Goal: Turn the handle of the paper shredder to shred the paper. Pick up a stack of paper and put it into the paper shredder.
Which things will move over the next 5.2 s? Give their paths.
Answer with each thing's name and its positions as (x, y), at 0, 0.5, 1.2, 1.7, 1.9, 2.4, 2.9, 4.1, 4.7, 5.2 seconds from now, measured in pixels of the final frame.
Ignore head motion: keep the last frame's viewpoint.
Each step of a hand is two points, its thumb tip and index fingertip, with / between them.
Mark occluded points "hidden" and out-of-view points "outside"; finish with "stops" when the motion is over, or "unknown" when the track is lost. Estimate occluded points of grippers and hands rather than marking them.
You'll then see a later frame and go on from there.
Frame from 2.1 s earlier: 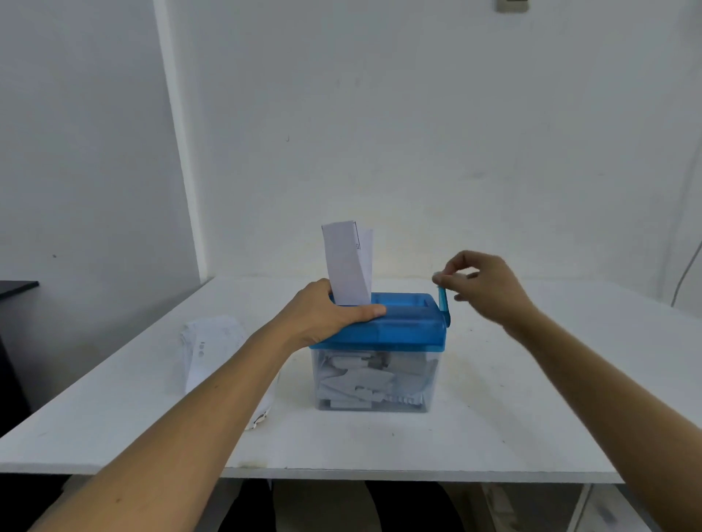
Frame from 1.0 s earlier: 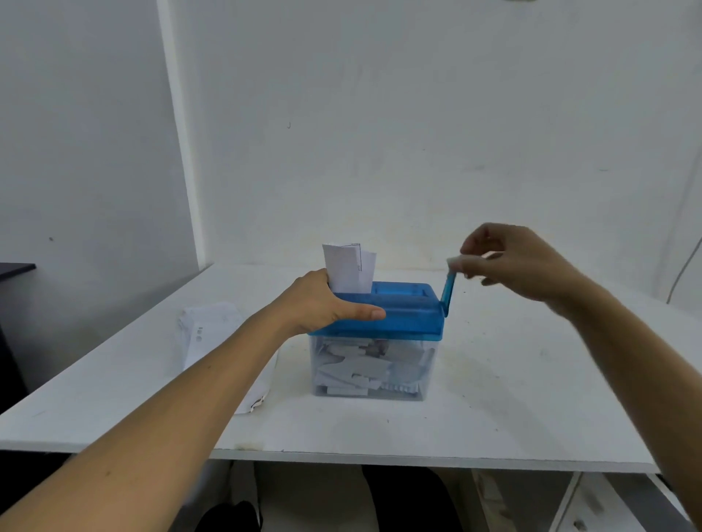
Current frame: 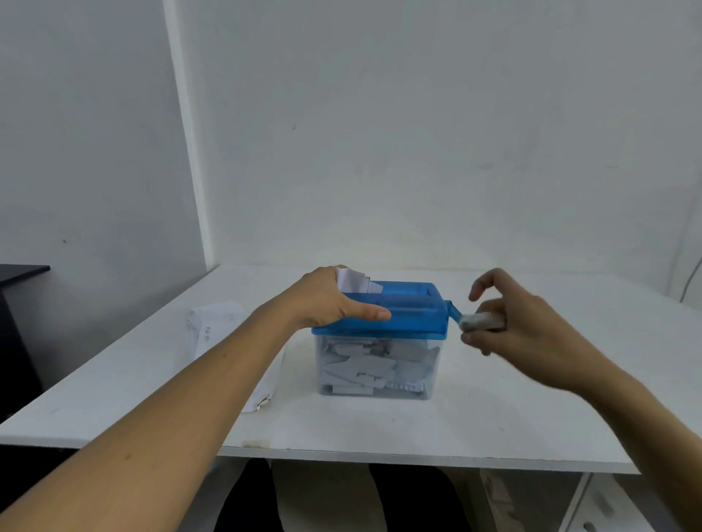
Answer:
blue shredder crank handle: (462, 319) (444, 289) (450, 344) (446, 282) (443, 286) (443, 285) (443, 285) (443, 285) (442, 284) (446, 307)
paper strip with perforated edge: hidden (254, 380) (254, 380) (254, 380) (254, 380) (254, 380) (233, 372) (343, 212) (369, 228) (363, 235)
left hand: (388, 313)/(367, 284) (386, 311)/(367, 279) (389, 313)/(366, 280) (387, 313)/(366, 281) (383, 299)/(365, 280) (263, 328)/(235, 329) (269, 368)/(235, 354) (344, 234)/(342, 231) (361, 245)/(358, 237) (362, 251)/(357, 239)
right hand: (459, 332)/(469, 306) (441, 267)/(437, 266) (443, 368)/(446, 351) (441, 254)/(450, 261) (435, 268)/(442, 273) (323, 253)/(318, 248) (305, 289)/(304, 283) (448, 257)/(433, 244) (470, 301)/(448, 265) (432, 330)/(431, 283)

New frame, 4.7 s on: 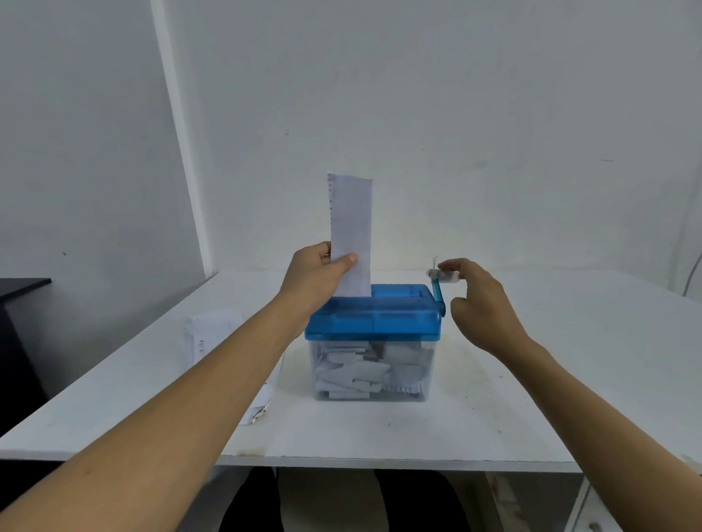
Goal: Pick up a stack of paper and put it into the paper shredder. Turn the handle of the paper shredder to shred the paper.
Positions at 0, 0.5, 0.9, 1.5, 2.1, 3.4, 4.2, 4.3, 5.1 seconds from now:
blue shredder crank handle: (437, 286) (442, 309) (444, 312) (444, 345) (446, 298) (441, 294) (449, 300) (446, 286) (423, 316)
paper strip with perforated edge: (351, 235) (345, 242) (345, 244) (346, 250) (331, 274) (331, 274) (331, 274) (331, 274) hidden
left hand: (352, 250)/(350, 242) (353, 255)/(349, 244) (354, 264)/(349, 250) (345, 278)/(347, 282) (389, 296)/(360, 276) (390, 302)/(357, 281) (390, 304)/(349, 275) (389, 303)/(350, 276) (371, 307)/(337, 269)
right hand: (465, 302)/(442, 266) (429, 332)/(426, 285) (417, 345)/(417, 314) (433, 364)/(444, 368) (442, 291)/(460, 293) (432, 267)/(436, 272) (452, 272)/(456, 305) (448, 248)/(445, 269) (429, 311)/(433, 341)

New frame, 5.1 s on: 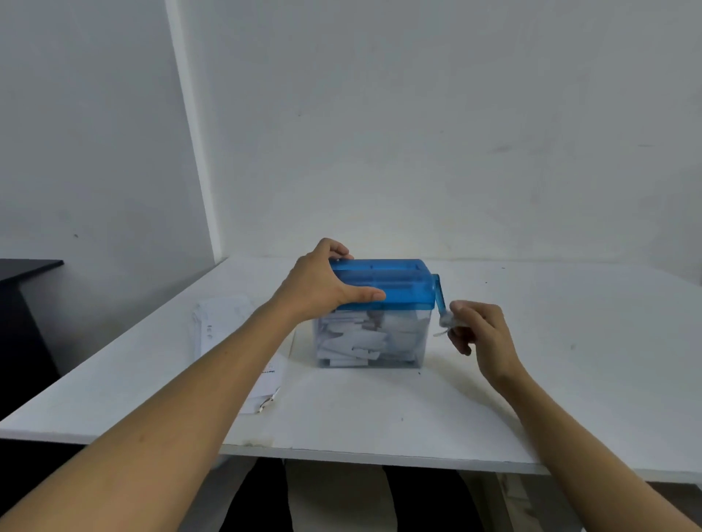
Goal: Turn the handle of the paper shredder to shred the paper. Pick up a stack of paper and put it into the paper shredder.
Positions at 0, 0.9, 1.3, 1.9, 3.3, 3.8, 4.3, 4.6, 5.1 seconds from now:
blue shredder crank handle: (442, 306) (446, 290) stops
printed paper slips: (267, 376) (267, 376) (256, 377) (261, 342) (359, 193) (356, 200) (345, 200) (360, 198) (353, 199)
left hand: (386, 295)/(351, 254) (325, 252)/(309, 249) (288, 360)/(244, 338) (272, 342)/(257, 325) (358, 209)/(355, 200) (359, 222)/(353, 205) (352, 250)/(345, 225) (357, 252)/(354, 228) (350, 258)/(350, 232)
right hand: (448, 301)/(452, 333) (462, 281)/(451, 296) (454, 286)/(447, 299) (454, 287)/(447, 302) (454, 288)/(444, 306) (454, 289)/(447, 306) (454, 288)/(444, 306) (454, 288)/(441, 305) (456, 322)/(457, 298)

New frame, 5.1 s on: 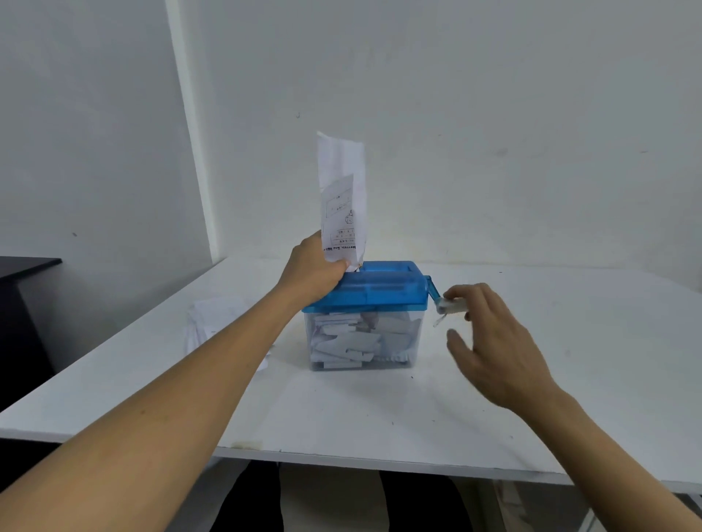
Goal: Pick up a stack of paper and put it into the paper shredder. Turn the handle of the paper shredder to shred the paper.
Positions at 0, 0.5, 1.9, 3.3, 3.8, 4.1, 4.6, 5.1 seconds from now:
blue shredder crank handle: (438, 298) (437, 274) (446, 270) (444, 263) (446, 301) (446, 326) (444, 266) (441, 282)
printed paper slips: (342, 203) (350, 206) (348, 273) stops
left hand: (344, 261)/(344, 235) (348, 266)/(351, 239) (383, 285)/(362, 249) (383, 289)/(354, 258) stops
right hand: (448, 327)/(449, 303) (433, 254)/(445, 264) (453, 241)/(446, 264) (447, 229)/(449, 238) (437, 305)/(429, 323) (447, 320)/(451, 357) (445, 230)/(446, 244) (433, 254)/(438, 274)

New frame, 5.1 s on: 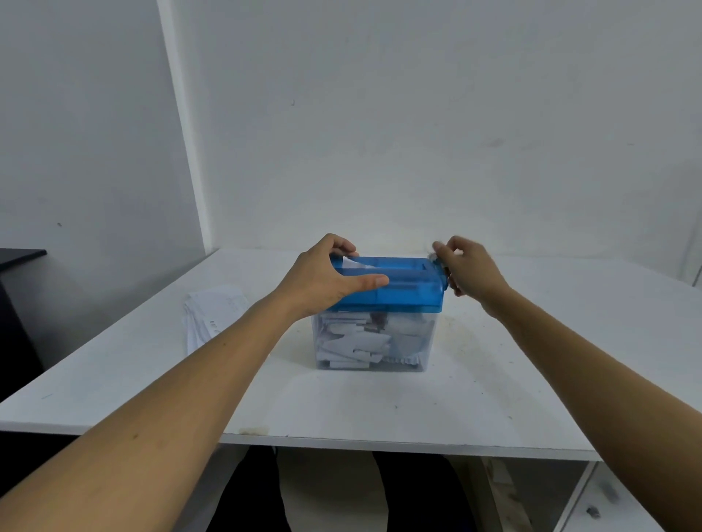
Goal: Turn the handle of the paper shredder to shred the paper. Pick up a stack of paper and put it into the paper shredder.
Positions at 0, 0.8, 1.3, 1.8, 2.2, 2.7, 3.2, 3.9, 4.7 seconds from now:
blue shredder crank handle: (441, 270) (455, 289) (458, 295) stops
bunch of white paper slips: hidden hidden hidden (225, 327) (225, 327) (237, 335) (246, 332) stops
left hand: (384, 275)/(357, 251) (390, 275)/(360, 251) (370, 252)/(352, 243) (207, 316)/(202, 312) (214, 330)/(207, 334) (235, 340)/(237, 334) (235, 340)/(237, 333) (221, 337)/(217, 336) (240, 317)/(224, 324)
right hand: (434, 242)/(439, 262) (459, 292)/(477, 319) (414, 241)/(421, 248) (239, 356)/(246, 349) (236, 342)/(263, 330) (243, 347)/(267, 324) (254, 346)/(278, 311) (253, 349)/(270, 308) (257, 346)/(271, 302)

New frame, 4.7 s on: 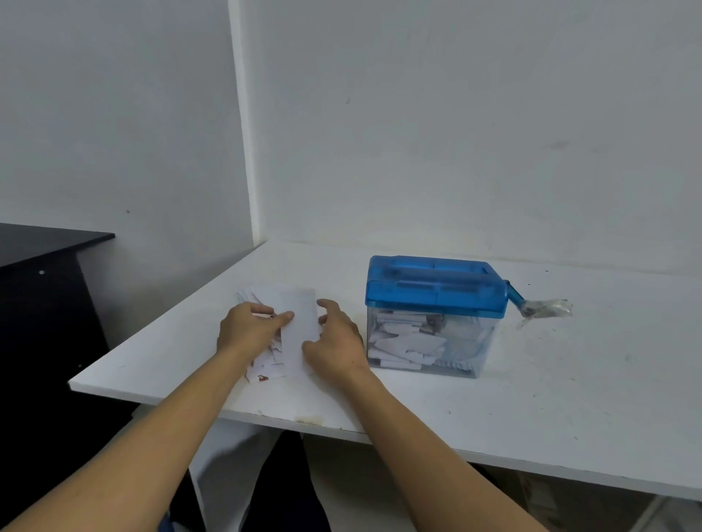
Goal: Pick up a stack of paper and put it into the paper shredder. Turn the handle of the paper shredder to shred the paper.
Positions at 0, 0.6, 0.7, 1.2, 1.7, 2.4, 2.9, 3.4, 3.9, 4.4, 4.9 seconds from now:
bunch of white paper slips: (299, 327) (317, 320) (320, 318) (313, 321) (294, 316) (288, 294) (318, 225) (413, 176) (425, 186) (428, 206) (425, 214)
left hand: (291, 310)/(275, 315) (303, 312)/(277, 330) (312, 320)/(273, 329) (310, 327)/(266, 324) (285, 321)/(245, 331) (279, 280)/(283, 282) (324, 245)/(328, 225) (412, 200)/(396, 193) (423, 233)/(404, 233) (407, 243)/(407, 245) (408, 245)/(405, 241)
right hand: (307, 340)/(321, 298) (335, 323)/(340, 308) (332, 325)/(337, 307) (330, 326)/(333, 308) (331, 327)/(327, 313) (307, 280)/(300, 285) (331, 202)/(335, 204) (415, 189)/(434, 156) (426, 224)/(425, 209) (429, 223)/(436, 212) (455, 219)/(459, 204)

